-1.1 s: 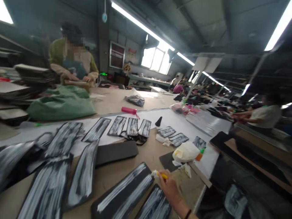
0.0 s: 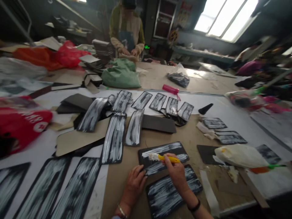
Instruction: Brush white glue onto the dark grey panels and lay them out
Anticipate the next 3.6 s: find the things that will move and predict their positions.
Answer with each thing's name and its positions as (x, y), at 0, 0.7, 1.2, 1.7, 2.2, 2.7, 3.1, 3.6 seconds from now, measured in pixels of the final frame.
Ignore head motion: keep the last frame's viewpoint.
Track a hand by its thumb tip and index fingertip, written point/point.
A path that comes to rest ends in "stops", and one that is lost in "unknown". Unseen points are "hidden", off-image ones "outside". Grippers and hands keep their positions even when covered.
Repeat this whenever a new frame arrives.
yellow-handled glue brush: (164, 158) (168, 161) (196, 150) (187, 157) (177, 165) (189, 161) (163, 168) (159, 159)
dark grey rectangular panel: (163, 157) (163, 157) (163, 157) (163, 157) (166, 159) stops
right hand: (164, 156)/(163, 158) (171, 159)/(169, 160) (196, 150)/(193, 151) unknown

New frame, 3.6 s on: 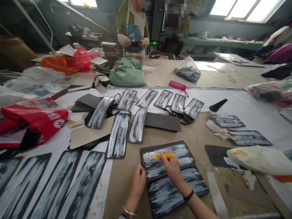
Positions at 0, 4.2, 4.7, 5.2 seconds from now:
yellow-handled glue brush: (160, 156) (245, 157) (269, 163) (241, 170)
right hand: (162, 153)/(161, 154) (246, 160)/(242, 158) (274, 161)/(264, 162) (247, 169)/(244, 170)

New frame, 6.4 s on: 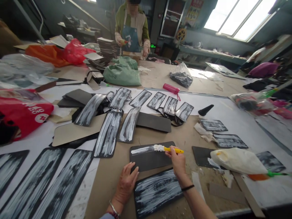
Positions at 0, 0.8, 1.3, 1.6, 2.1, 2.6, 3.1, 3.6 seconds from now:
yellow-handled glue brush: (169, 149) (190, 161) (153, 179) (160, 169) (197, 161) (146, 162) (191, 153) (184, 159)
left hand: (135, 172)/(139, 168) (139, 173)/(142, 168) (132, 164)/(137, 157) (131, 166)/(136, 160) (131, 167)/(137, 161) (131, 174)/(138, 170) (133, 176)/(139, 170) (139, 166)/(136, 166)
right hand: (171, 146)/(170, 147) (191, 162)/(188, 160) (153, 181)/(150, 178) (162, 168)/(161, 168) (199, 158)/(198, 159) (149, 159)/(147, 160) (193, 150)/(192, 152) (185, 160)/(182, 157)

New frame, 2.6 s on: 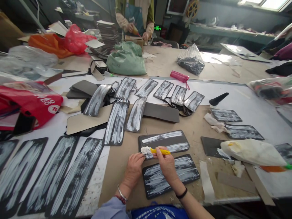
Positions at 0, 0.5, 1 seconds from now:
yellow-handled glue brush: (155, 151) (202, 144) (194, 149)
left hand: (140, 161)/(147, 158) (142, 163)/(147, 158) (147, 154)/(144, 154)
right hand: (158, 148)/(156, 149) (204, 141)/(202, 143) (195, 150)/(191, 147)

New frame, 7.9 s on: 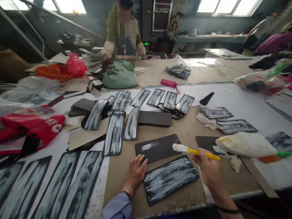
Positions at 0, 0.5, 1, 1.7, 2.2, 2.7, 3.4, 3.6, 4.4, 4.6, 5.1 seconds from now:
yellow-handled glue brush: (195, 152) (150, 146) (187, 139) (186, 138) (146, 146) (156, 158) (193, 151) (177, 159) (158, 160) (150, 156) (189, 143)
left hand: (145, 165)/(148, 160) (142, 165)/(145, 161) (142, 165)/(146, 160) (143, 165)/(146, 160) (141, 165)/(144, 161) (135, 165)/(140, 160) (139, 167)/(142, 162) stops
right hand: (201, 151)/(199, 151) (151, 143)/(154, 143) (188, 135)/(189, 138) (186, 133)/(185, 137) (148, 142)/(149, 144) (157, 153)/(158, 154) (192, 150)/(191, 150) (175, 158)/(172, 156) (156, 159)/(156, 159) (152, 154)/(152, 155) (188, 140)/(188, 142)

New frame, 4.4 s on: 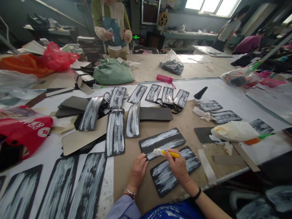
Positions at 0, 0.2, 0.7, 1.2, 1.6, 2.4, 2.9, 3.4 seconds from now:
yellow-handled glue brush: (167, 153) (158, 150) (192, 134) (185, 131) (185, 145) (168, 151) (184, 150) (182, 149)
left hand: (146, 162)/(147, 159) (146, 162)/(148, 158) (146, 163)/(148, 158) (146, 162)/(149, 158) (146, 162)/(148, 159) (146, 162)/(147, 159) (148, 162)/(147, 159) (144, 157)/(145, 151)
right hand: (165, 152)/(164, 153) (161, 148)/(159, 149) (192, 132)/(191, 133) (185, 132)/(183, 132) (184, 145)/(181, 144) (171, 147)/(171, 148) (185, 150)/(181, 148) (181, 151)/(177, 149)

